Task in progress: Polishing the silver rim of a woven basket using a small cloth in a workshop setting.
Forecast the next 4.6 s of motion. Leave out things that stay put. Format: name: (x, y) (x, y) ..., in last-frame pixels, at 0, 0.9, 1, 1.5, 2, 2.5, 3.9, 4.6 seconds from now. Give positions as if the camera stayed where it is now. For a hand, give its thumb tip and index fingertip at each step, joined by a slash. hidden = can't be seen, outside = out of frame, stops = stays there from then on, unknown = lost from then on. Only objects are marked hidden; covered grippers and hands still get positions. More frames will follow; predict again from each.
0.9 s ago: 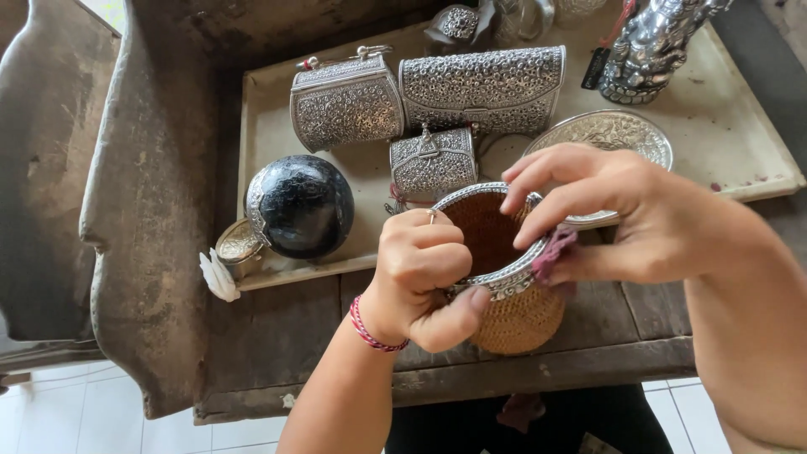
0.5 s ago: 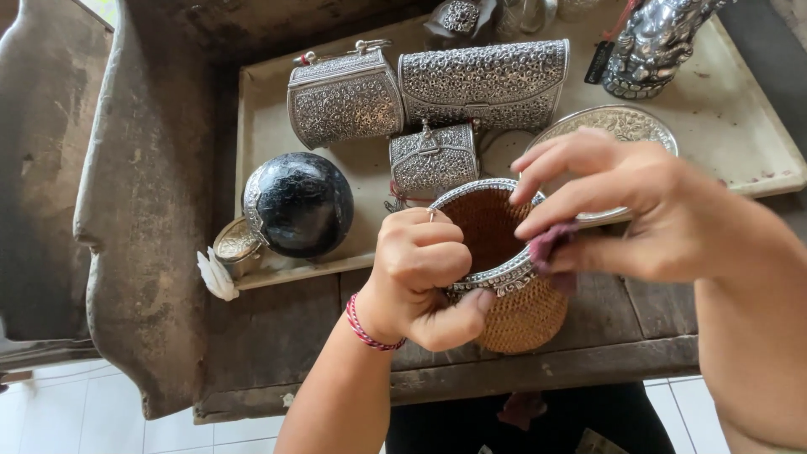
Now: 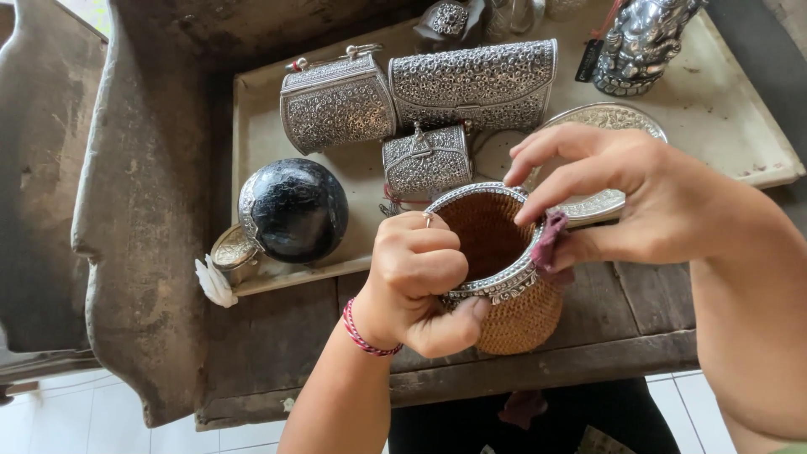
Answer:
woven basket with silver rim: (498, 270) (485, 275) (479, 274) stops
small purple polishing cloth: (550, 245) (516, 278) (499, 288) (502, 283) (499, 290) (501, 291) (509, 289) (539, 256)
left hand: (481, 299)/(418, 290) (473, 292)/(438, 294) (463, 298)/(431, 296) (484, 295)/(424, 289) (480, 293)/(420, 286) (469, 295)/(418, 284) (478, 282)/(420, 287) (469, 280)/(408, 281)
right hand: (548, 263)/(525, 227) (511, 305)/(524, 273) (496, 314)/(524, 282) (501, 315)/(493, 290) (492, 319)/(487, 282) (503, 312)/(493, 288) (502, 302)/(493, 287) (537, 273)/(515, 247)

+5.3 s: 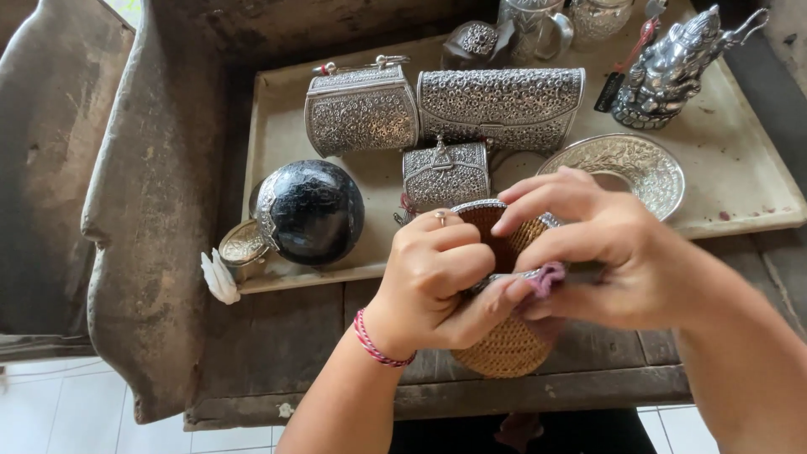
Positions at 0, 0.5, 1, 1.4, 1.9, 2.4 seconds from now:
small purple polishing cloth: (543, 284) (540, 292) (540, 297) (540, 283) (547, 283) (557, 260)
left hand: (525, 282)/(458, 294) (517, 288)/(451, 302) (518, 286)/(456, 303) (511, 280)/(446, 301) (504, 284)/(437, 299) (481, 271)/(477, 278)
right hand: (529, 303)/(516, 283) (525, 315)/(517, 293) (527, 311)/(510, 291) (528, 297)/(509, 282) (533, 292)/(522, 274) (551, 267)/(536, 261)

